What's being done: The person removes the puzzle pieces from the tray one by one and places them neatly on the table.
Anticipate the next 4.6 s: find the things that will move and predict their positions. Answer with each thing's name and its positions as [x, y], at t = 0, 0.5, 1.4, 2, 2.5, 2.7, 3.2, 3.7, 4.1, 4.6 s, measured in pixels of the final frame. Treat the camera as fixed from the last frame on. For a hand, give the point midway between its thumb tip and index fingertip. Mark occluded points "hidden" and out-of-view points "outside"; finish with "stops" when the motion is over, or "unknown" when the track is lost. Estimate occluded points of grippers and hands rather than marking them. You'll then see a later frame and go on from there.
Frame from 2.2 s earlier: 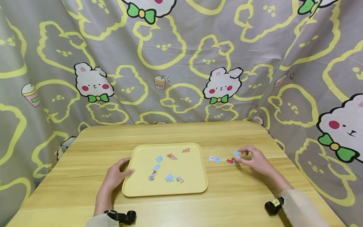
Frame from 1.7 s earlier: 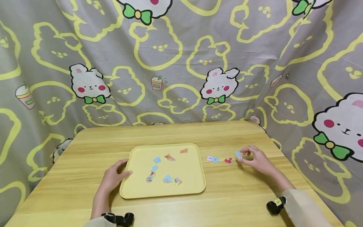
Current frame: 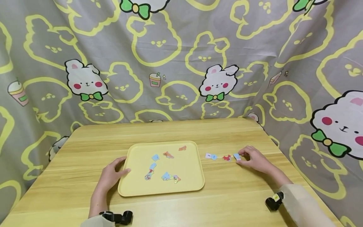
right hand: [239, 160] [239, 160] [238, 157] [226, 152] [210, 150] [205, 149] [194, 149] [187, 151] [184, 151] [184, 151]

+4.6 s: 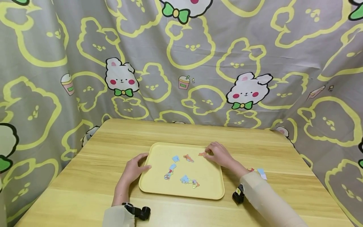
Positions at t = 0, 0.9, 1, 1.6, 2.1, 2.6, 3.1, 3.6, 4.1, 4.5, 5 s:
small orange puzzle piece: [202, 154] [204, 153] [204, 152] [206, 152] [215, 153] [225, 154] [237, 156] [248, 158] [259, 162] [266, 165] [275, 168]
right hand: [205, 156] [206, 154] [207, 154] [209, 153] [217, 154] [228, 156] [239, 158] [252, 161] [263, 165] [270, 167] [278, 170]

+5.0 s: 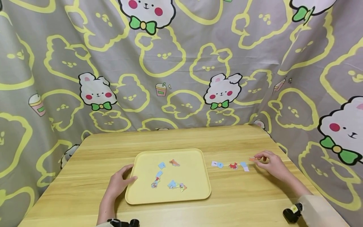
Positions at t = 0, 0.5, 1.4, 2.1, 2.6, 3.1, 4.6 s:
right hand: [256, 161] [258, 163] [257, 166] [257, 166] [256, 164] [243, 161] [189, 180]

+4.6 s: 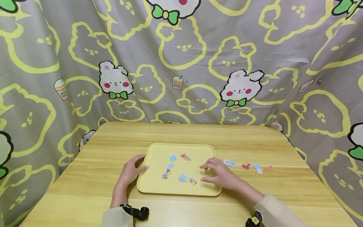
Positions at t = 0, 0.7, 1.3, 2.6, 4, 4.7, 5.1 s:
long blue and yellow cartoon puzzle piece: [187, 180] [187, 180] [187, 180] [190, 173] [216, 171] [226, 171] [230, 173]
right hand: [201, 176] [192, 184] [192, 184] [195, 179] [221, 177] [230, 178] [236, 179]

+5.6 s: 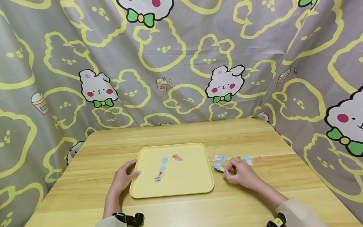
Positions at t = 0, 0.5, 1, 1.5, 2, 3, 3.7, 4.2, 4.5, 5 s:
right hand: [227, 175] [228, 177] [228, 177] [227, 178] [225, 175] [206, 168] [194, 163] [186, 160] [182, 158] [178, 158]

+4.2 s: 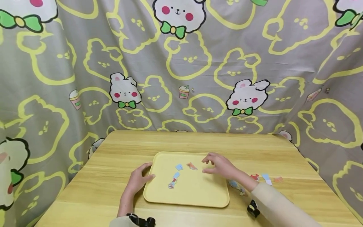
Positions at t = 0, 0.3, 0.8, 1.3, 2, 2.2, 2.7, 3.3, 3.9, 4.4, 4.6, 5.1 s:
tapered orange-red puzzle piece: [192, 166] [192, 166] [192, 166] [191, 166] [191, 166] [191, 166] [192, 165] [191, 163] [191, 163] [194, 164] [195, 165] [202, 167]
right hand: [203, 169] [199, 167] [194, 166] [192, 168] [193, 169] [193, 169] [192, 167] [192, 166] [191, 165] [193, 167] [195, 168] [201, 170]

